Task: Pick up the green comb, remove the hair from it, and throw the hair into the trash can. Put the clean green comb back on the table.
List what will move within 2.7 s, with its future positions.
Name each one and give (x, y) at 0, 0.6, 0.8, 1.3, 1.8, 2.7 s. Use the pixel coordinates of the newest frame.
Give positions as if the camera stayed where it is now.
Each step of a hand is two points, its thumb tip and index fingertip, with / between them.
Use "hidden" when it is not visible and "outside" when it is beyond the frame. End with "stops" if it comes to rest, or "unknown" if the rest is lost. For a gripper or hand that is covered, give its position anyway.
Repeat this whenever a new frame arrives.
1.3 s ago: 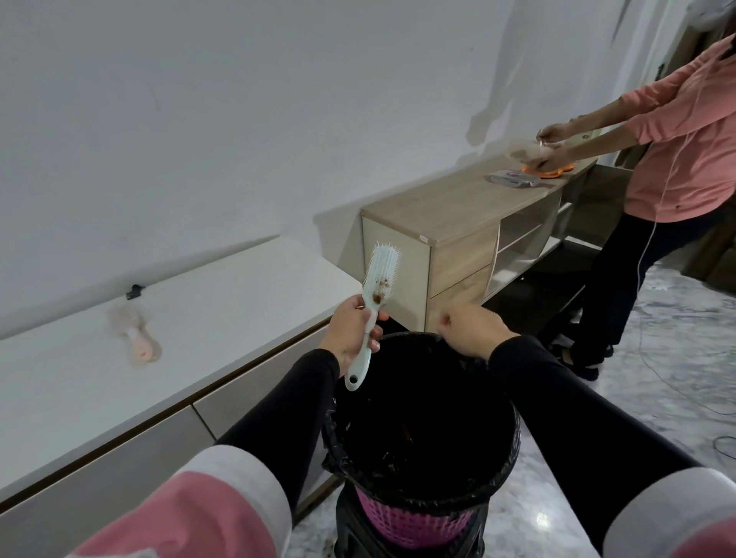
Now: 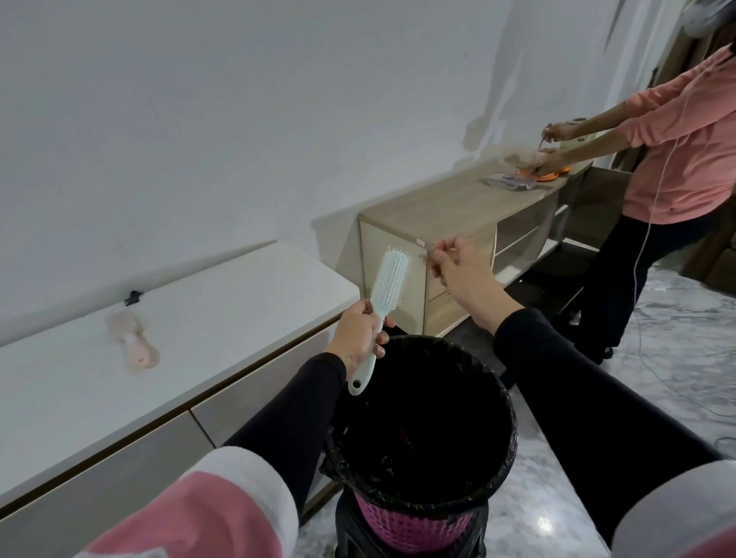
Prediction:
pale green comb: (381, 314) (386, 317) (388, 322) (363, 323) (324, 325) (59, 357)
left hand: (375, 326)/(388, 308) (380, 323)/(393, 308) (380, 334)/(395, 314) (359, 330)/(368, 314) (323, 326)/(320, 313) (35, 402)/(35, 383)
right hand: (438, 254)/(430, 256) (390, 290)/(388, 279) (388, 287)/(387, 288) (411, 293)/(414, 305) (348, 336)/(336, 358) (66, 380)/(79, 368)

